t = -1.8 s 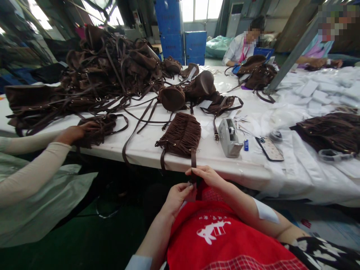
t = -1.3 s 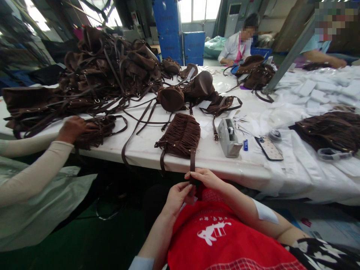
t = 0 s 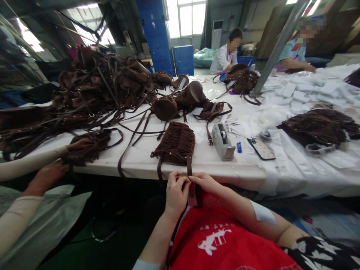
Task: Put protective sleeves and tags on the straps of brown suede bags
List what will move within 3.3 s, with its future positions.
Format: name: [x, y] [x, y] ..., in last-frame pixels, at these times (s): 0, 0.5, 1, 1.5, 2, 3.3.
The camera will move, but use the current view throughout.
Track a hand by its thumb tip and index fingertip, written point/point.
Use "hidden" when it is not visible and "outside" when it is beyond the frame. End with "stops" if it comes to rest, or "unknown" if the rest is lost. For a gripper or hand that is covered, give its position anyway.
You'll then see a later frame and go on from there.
translucent strap sleeve: [192, 195] [188, 178] [190, 170] [187, 175] [190, 174] [191, 179]
left hand: [187, 183]/[189, 182] [186, 166]/[188, 167] [186, 157]/[187, 155] [178, 183]/[190, 190] [187, 181]/[196, 186] [175, 177]/[181, 185]
right hand: [189, 178]/[188, 185] [194, 160]/[191, 158] [188, 173]/[190, 172] [191, 168]/[192, 172] [199, 179]/[195, 179] [191, 183]/[190, 186]

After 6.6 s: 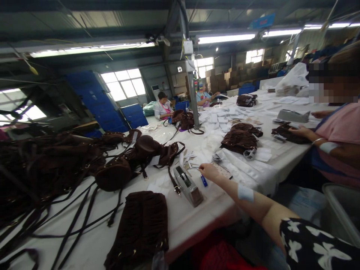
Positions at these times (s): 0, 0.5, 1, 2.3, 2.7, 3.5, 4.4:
brown fringed suede bag: hidden [142, 228] [141, 228] [140, 230] [140, 228] [135, 232] [137, 230]
translucent strap sleeve: hidden [159, 269] outside outside outside outside outside
small paper tag: hidden hidden hidden outside [167, 268] outside outside

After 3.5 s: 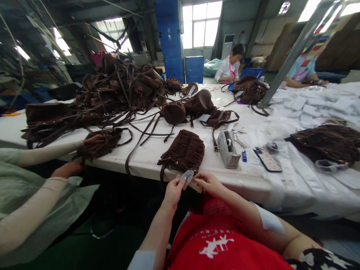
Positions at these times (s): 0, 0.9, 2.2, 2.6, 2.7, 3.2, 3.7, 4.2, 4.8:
small paper tag: [194, 185] [191, 190] [186, 184] [185, 181] [184, 182] [181, 180] [181, 179] [183, 185] [182, 182]
left hand: [187, 178]/[188, 184] [189, 179]/[185, 180] [188, 177]/[182, 179] [187, 177]/[183, 177] [188, 178]/[183, 179] [188, 180]/[183, 176] [188, 180]/[183, 177] [190, 184]/[188, 183] [184, 179]/[186, 181]
right hand: [196, 180]/[194, 181] [184, 172]/[183, 175] [191, 182]/[189, 183] [192, 180]/[189, 183] [190, 182]/[188, 184] [183, 175]/[182, 176] [184, 177]/[181, 172] [184, 180]/[181, 182] [189, 183]/[180, 182]

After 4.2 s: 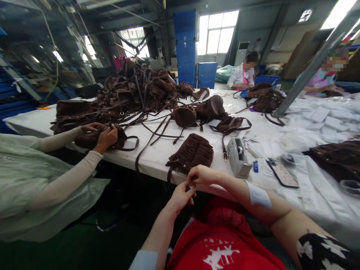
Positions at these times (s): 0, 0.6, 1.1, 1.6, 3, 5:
translucent strap sleeve: [191, 186] [189, 184] [191, 182] [193, 182] [198, 182] [198, 190]
small paper tag: [190, 188] [189, 186] [188, 185] [189, 185] [196, 185] [197, 194]
left hand: [198, 188]/[195, 187] [192, 183]/[193, 185] [195, 185]/[192, 184] [196, 186]/[193, 185] [201, 185]/[200, 186] unknown
right hand: [192, 183]/[188, 185] [196, 187]/[187, 184] [252, 158]/[248, 158] [248, 160]/[246, 163] [200, 184]/[202, 190] unknown

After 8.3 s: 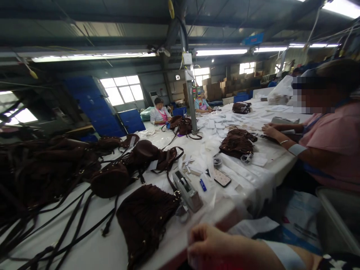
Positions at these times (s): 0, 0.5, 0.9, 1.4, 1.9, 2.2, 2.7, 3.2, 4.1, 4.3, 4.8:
brown fringed suede bag: [145, 221] [145, 221] [145, 221] [145, 221] [145, 221] [145, 221] [145, 221] [145, 221] [136, 223] stops
translucent strap sleeve: [217, 206] [198, 233] outside outside outside outside outside outside outside outside outside
right hand: [189, 256]/[192, 251] outside outside [173, 238]/[165, 241] outside outside outside outside outside [118, 220]/[105, 233] [120, 253]/[123, 260]

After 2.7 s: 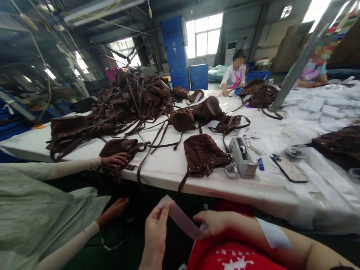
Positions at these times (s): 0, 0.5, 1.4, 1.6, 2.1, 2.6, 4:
translucent strap sleeve: [181, 218] [184, 216] [193, 225] [194, 227] [197, 226] [198, 222] [193, 238]
left hand: [169, 204]/[171, 202] [178, 211]/[178, 212] [195, 224]/[196, 233] [196, 223]/[197, 233] [199, 218]/[200, 228] [198, 219]/[200, 221] [198, 214]/[201, 225]
right hand: [200, 237]/[193, 224] [180, 196]/[178, 194] [174, 198]/[171, 209] [197, 140]/[187, 143] [198, 157]/[195, 163] [188, 201]/[190, 204] [201, 154]/[192, 162]

